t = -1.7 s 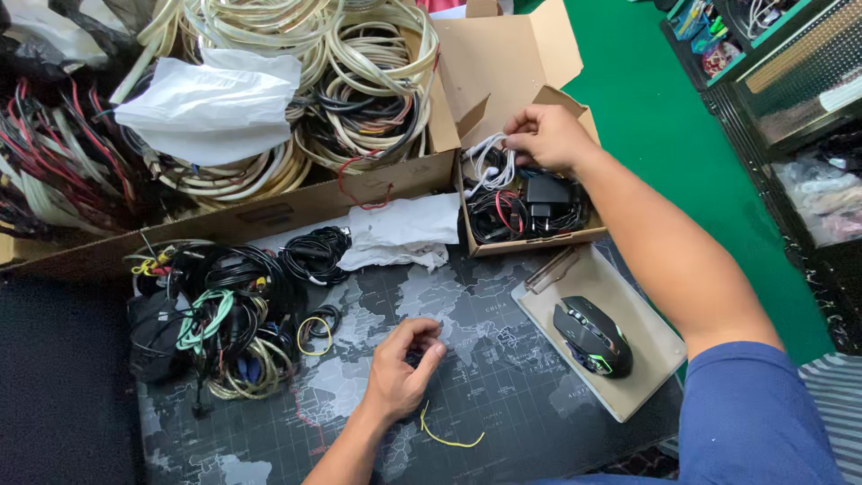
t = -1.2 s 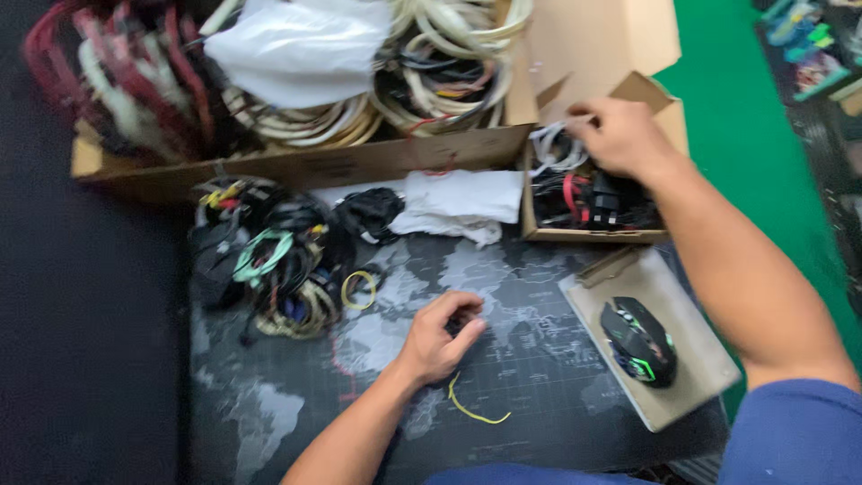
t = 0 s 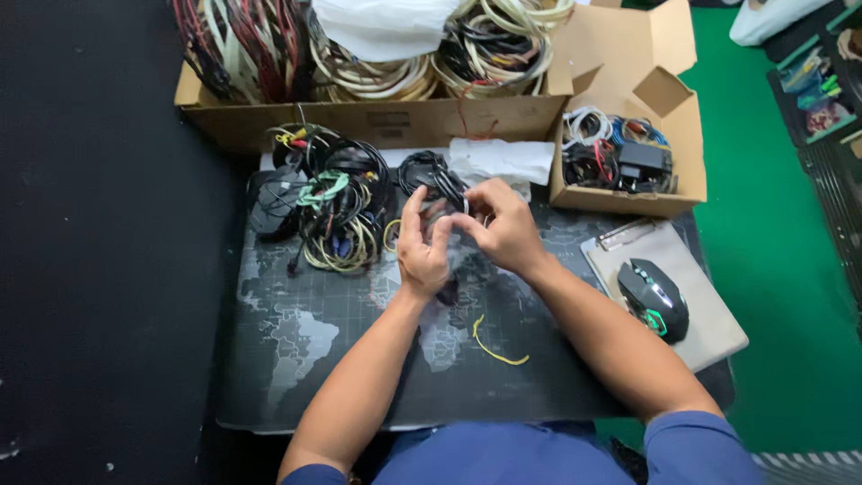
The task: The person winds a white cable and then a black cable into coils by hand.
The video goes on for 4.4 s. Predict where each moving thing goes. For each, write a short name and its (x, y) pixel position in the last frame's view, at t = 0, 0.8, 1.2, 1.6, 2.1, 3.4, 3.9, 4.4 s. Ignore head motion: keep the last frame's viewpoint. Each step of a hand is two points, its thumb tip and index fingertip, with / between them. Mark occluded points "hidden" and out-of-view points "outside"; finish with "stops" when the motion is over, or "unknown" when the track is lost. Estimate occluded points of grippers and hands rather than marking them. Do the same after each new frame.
black cable with plug: (439, 183) (451, 214) (445, 219) (453, 207) (463, 213) (481, 218) (515, 179) (502, 178)
left hand: (446, 220)/(424, 188) (458, 232)/(440, 203) (436, 221)/(434, 197) (429, 219)/(430, 200) (438, 224)/(443, 200) (436, 215)/(438, 209) (449, 238)/(450, 231) (414, 210)/(408, 195)
right hand: (457, 217)/(466, 201) (467, 240)/(469, 236) (478, 236)/(478, 234) (501, 218)/(503, 211) (492, 214)/(482, 212) (496, 214)/(507, 193) (514, 203)/(542, 175) (516, 200)/(515, 184)

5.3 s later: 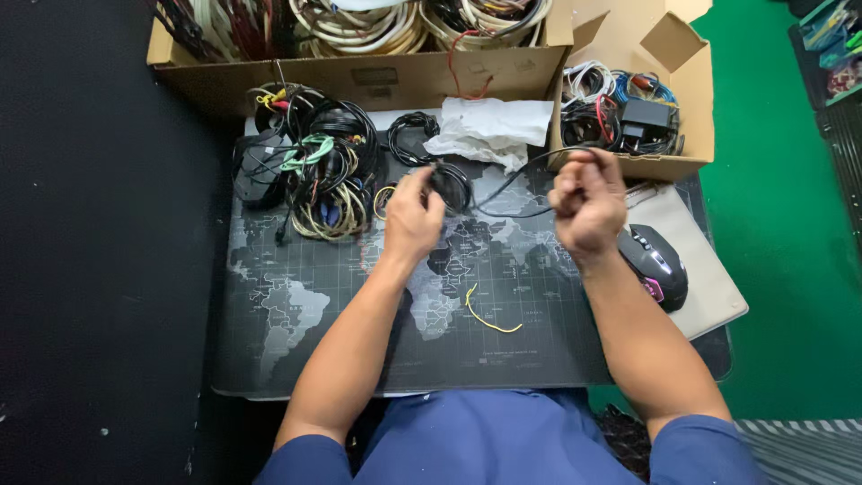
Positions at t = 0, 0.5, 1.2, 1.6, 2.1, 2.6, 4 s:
black cable with plug: (455, 187) (432, 154) (488, 229) (491, 229) (479, 183) (481, 239) (483, 249)
left hand: (435, 190)/(431, 164) (417, 172)/(397, 149) (444, 211)/(449, 193) (488, 229)/(488, 207) (420, 167)/(423, 159) (475, 217)/(478, 200) (464, 217)/(477, 193)
right hand: (588, 163)/(579, 157) (511, 212)/(553, 152) (498, 214)/(493, 200) (551, 195)/(543, 189) (544, 201)/(531, 186) (491, 235)/(499, 201) (495, 220)/(502, 195)

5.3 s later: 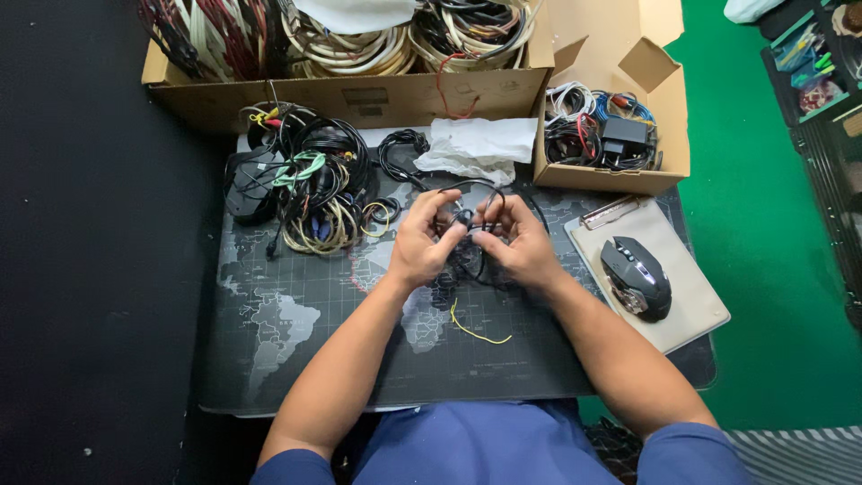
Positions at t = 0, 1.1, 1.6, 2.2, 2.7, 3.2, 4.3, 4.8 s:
black cable with plug: (473, 236) (488, 227) (484, 231) (486, 230) (471, 216) (491, 223) (482, 226) (491, 225)
left hand: (459, 228)/(456, 195) (471, 239)/(461, 198) (469, 235)/(457, 194) (465, 225)/(456, 204) (361, 172)/(377, 177) (459, 222)/(454, 216) (430, 197)/(422, 186) (433, 194)/(429, 185)
right hand: (476, 236)/(488, 215) (500, 207)/(507, 204) (484, 224)/(495, 206) (510, 207)/(518, 198) (486, 224)/(499, 188) (469, 256)/(484, 216) (506, 246)/(497, 226) (647, 181)/(642, 161)

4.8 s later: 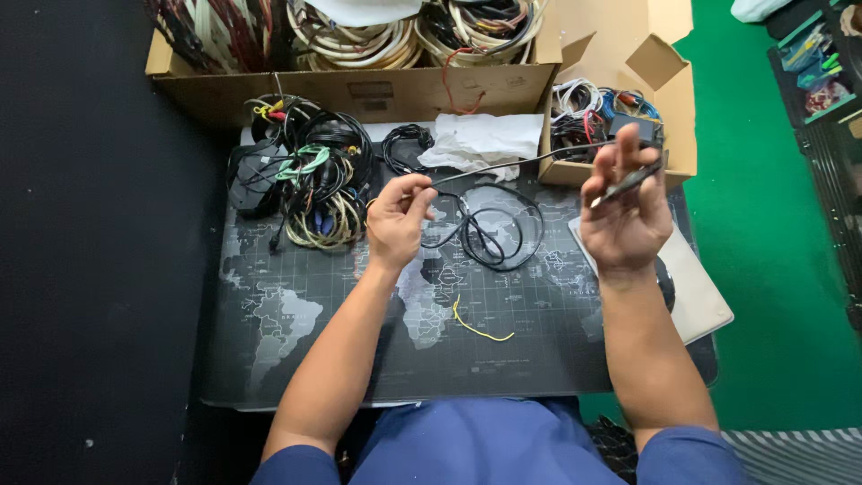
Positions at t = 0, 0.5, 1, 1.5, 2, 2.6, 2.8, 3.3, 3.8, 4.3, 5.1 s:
black cable with plug: (494, 222) (507, 244) (499, 245) (489, 242) (481, 244) (478, 252) (475, 254) (475, 255) (479, 250) (485, 241) (466, 241)
left hand: (435, 191)/(431, 181) (479, 244)/(481, 237) (476, 245)/(476, 228) (466, 232)/(467, 218) (445, 218)/(450, 202) (471, 232)/(474, 211) (467, 230)/(470, 221) (467, 228)/(468, 218) (473, 228)/(476, 212) (485, 246)/(479, 224) (404, 192)/(417, 173)
right hand: (653, 180)/(648, 160) (553, 194)/(592, 143) (524, 211)/(552, 152) (490, 234)/(494, 179) (485, 233)/(483, 212) (484, 239)/(486, 229) (479, 246)/(483, 232) (478, 242)/(487, 234) (483, 230)/(480, 219) (488, 225)/(483, 211) (489, 229)/(473, 230)

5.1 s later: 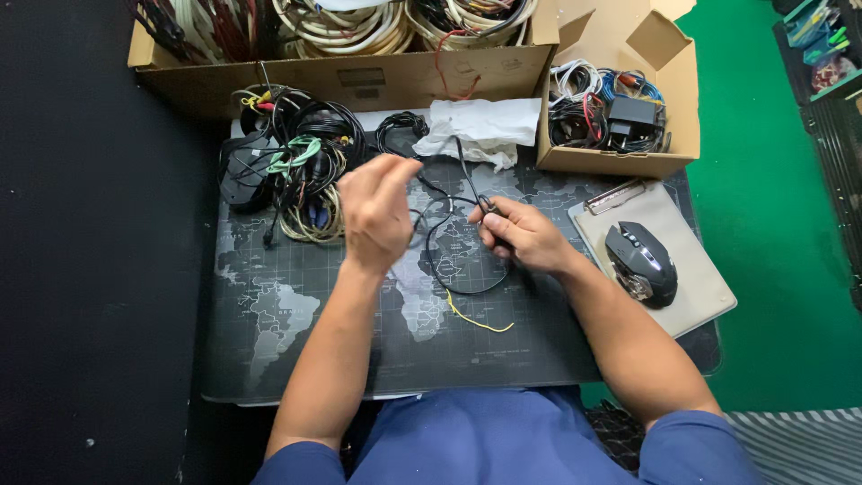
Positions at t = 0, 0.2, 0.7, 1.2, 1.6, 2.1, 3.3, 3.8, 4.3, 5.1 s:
black cable with plug: (466, 232) (480, 256) (473, 241) (467, 245) (461, 240) (460, 241) (489, 264) (490, 272) (483, 282) (485, 289)
left hand: (402, 183)/(415, 163) (467, 237)/(496, 212) (462, 216)/(464, 194) (455, 211)/(450, 197) (442, 201)/(442, 187) (440, 198)/(441, 186) (487, 230)/(497, 218) (496, 239)/(500, 227) (500, 252)/(501, 237) (503, 273)/(509, 260)
right hand: (489, 219)/(473, 221) (490, 218)/(474, 215) (487, 222)/(462, 221) (476, 245)/(454, 221) (476, 245)/(453, 220) (492, 224)/(463, 220) (538, 189)/(508, 177) (534, 192)/(518, 168) (509, 219)/(507, 183) (514, 209)/(534, 166)

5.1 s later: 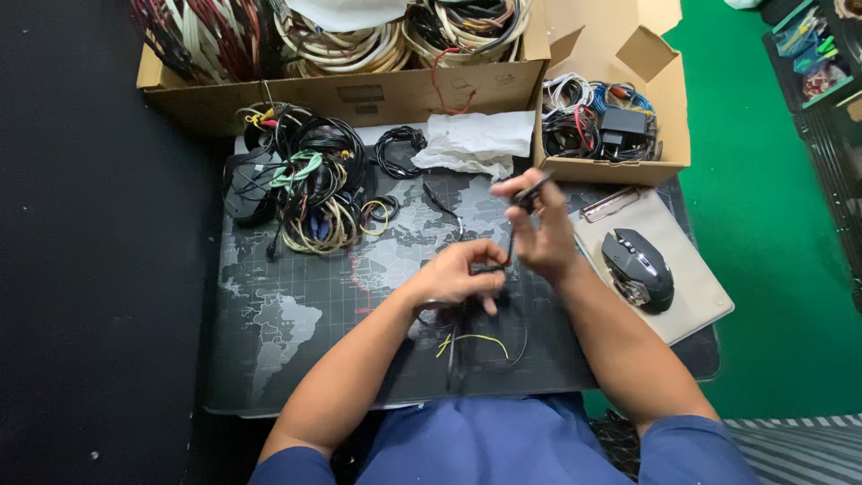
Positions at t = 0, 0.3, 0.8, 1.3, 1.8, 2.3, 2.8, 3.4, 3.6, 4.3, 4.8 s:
black cable with plug: (482, 296) (469, 302) (449, 280) (432, 262) (409, 240) (381, 203) (377, 218) (378, 216) (374, 213) (381, 209) (375, 217)
left hand: (501, 281)/(506, 267) (488, 268)/(501, 276) (449, 239)/(479, 251) (400, 196)/(463, 215) (375, 177)/(424, 191) (320, 163)/(328, 155) (453, 220)/(470, 188) (453, 208)/(457, 195) (451, 205)/(455, 195) (444, 219)/(441, 214) (446, 225)/(446, 223)
right hand: (509, 217)/(527, 175) (525, 200)/(549, 163) (490, 224)/(497, 181) (475, 233)/(471, 196) (481, 232)/(470, 203) (495, 220)/(474, 208) (489, 217)/(467, 217) (483, 227)/(462, 221) (482, 227)/(465, 219) (478, 243)/(467, 225) (474, 253)/(474, 221)

